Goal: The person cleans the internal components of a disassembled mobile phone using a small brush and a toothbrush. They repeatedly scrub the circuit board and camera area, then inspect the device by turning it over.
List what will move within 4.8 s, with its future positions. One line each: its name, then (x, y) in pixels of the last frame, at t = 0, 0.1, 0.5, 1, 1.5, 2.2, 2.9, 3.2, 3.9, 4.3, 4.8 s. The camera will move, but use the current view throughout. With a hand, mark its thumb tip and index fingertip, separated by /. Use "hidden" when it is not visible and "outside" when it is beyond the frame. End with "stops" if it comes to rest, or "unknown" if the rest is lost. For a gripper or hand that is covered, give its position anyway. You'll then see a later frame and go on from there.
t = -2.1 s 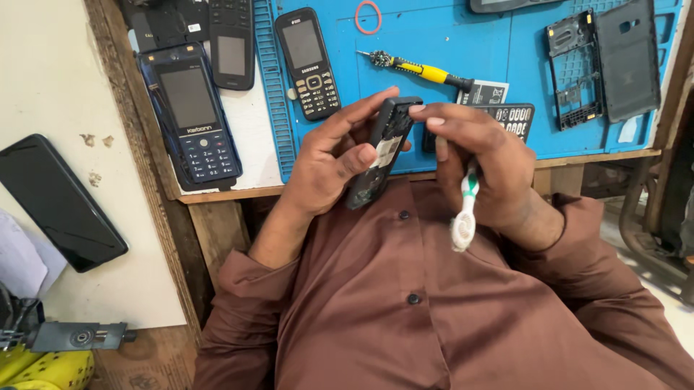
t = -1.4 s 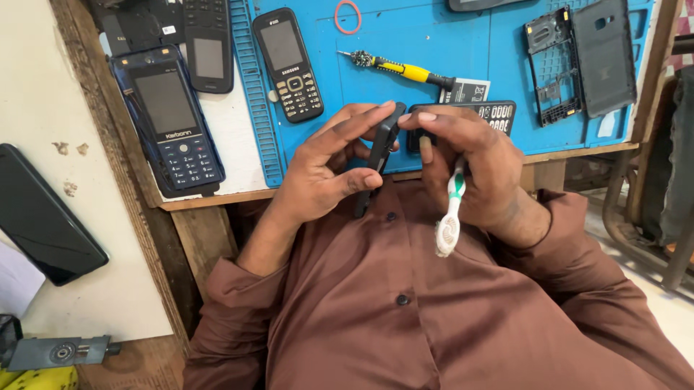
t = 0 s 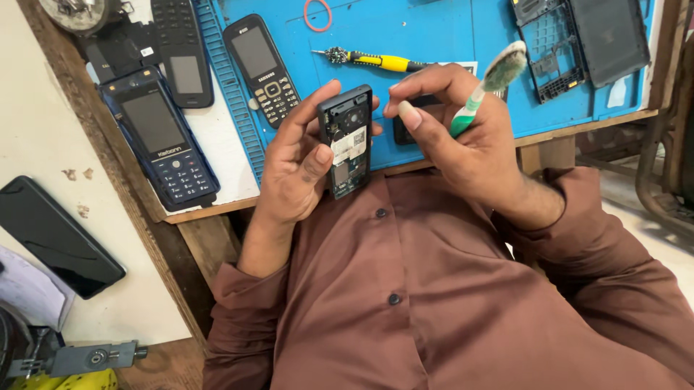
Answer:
disassembled black phone with exposed circuit board: (348, 142) (347, 142) (340, 139) (312, 145) (316, 156) (335, 179) (347, 183) (347, 183) (347, 184) (351, 182) (351, 180)
green and white toothbrush: (473, 108) (468, 110) (445, 105) (359, 142) (364, 124) (426, 115) (415, 109) (414, 110) (414, 113) (411, 111) (408, 108)
left hand: (325, 153)/(334, 90) (325, 151)/(332, 89) (315, 150)/(317, 80) (279, 152)/(284, 77) (287, 164)/(295, 78) (334, 204)/(333, 96) (349, 212)/(348, 109) (350, 213)/(348, 109) (348, 213)/(348, 111) (348, 210)/(350, 111) (345, 204)/(349, 113)
right hand: (409, 114)/(401, 95) (404, 120)/(397, 101) (400, 129)/(387, 105) (386, 137)/(348, 129) (393, 126)/(354, 117) (391, 146)/(388, 106) (381, 154)/(384, 106) (383, 154)/(383, 107) (382, 156)/(384, 104) stops

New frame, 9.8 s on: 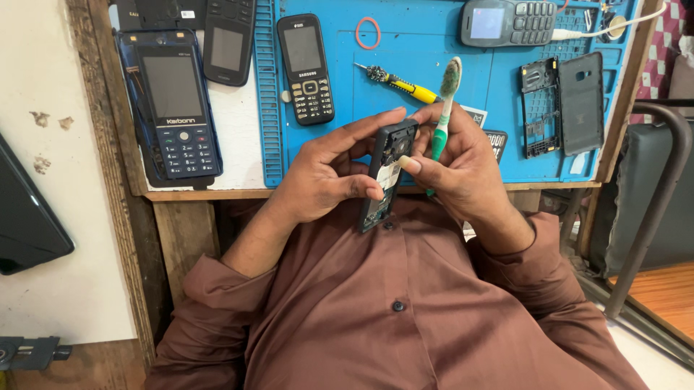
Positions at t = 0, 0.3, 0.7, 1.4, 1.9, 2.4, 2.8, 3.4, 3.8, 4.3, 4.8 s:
disassembled black phone with exposed circuit board: (388, 177) (389, 176) (389, 173) (356, 160) (359, 144) (359, 144) (359, 144) (368, 147) (365, 146) stops
green and white toothbrush: (442, 126) (443, 125) (443, 121) (388, 134) (398, 131) (400, 128) (399, 131) (414, 118) (417, 120) (414, 130) (412, 137)
left hand: (383, 198)/(395, 115) (384, 199)/(397, 115) (382, 195)/(388, 116) (337, 156)/(341, 73) (339, 140)/(346, 62) (343, 141)/(348, 61) (339, 140)/(347, 60) (355, 139)/(362, 76) (348, 149)/(361, 80) (341, 129)/(367, 88) (339, 127)/(366, 86)
right hand: (407, 161)/(417, 120) (406, 161)/(415, 118) (410, 162)/(420, 122) (408, 149)/(389, 124) (422, 141)/(394, 126) (421, 138)/(396, 124) (421, 141)/(392, 126) (435, 131)/(416, 108) (421, 124)/(422, 117) (435, 126)/(429, 119) (436, 126)/(430, 119)

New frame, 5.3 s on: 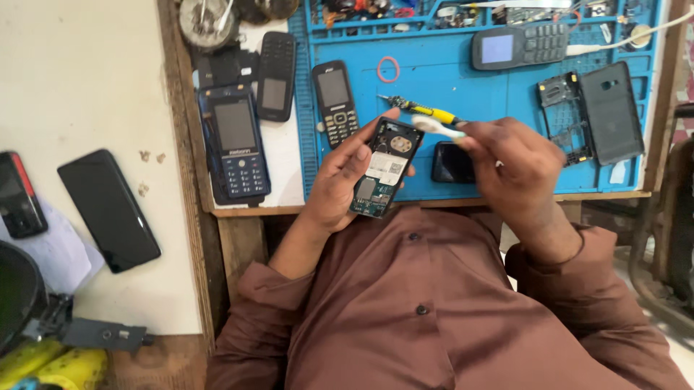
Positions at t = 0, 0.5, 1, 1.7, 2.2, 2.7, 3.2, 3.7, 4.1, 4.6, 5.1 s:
disassembled black phone with exposed circuit board: (386, 168) (383, 167) (386, 166) (394, 159) (396, 168) (397, 170) (390, 169) (400, 177) stops
green and white toothbrush: (455, 134) (434, 153) (436, 152) (436, 150) (441, 149) (443, 149) (458, 141) (437, 161) (452, 150) (454, 148) (441, 157)
left hand: (364, 147)/(391, 112) (364, 147)/(392, 113) (371, 149)/(391, 113) (377, 155)/(386, 114) (380, 166)/(393, 117) (382, 173)/(394, 117) (372, 165)/(385, 113) (385, 181)/(398, 125) (384, 172)/(393, 123) stops
right hand: (459, 138)/(460, 127) (444, 152)/(446, 141) (443, 151)/(445, 142) (447, 147)/(446, 139) (447, 147)/(447, 141) (453, 142)/(451, 140) (468, 134)/(463, 132) (450, 157)/(445, 151) (464, 143)/(460, 139) (466, 147)/(461, 138) (451, 155)/(449, 144)

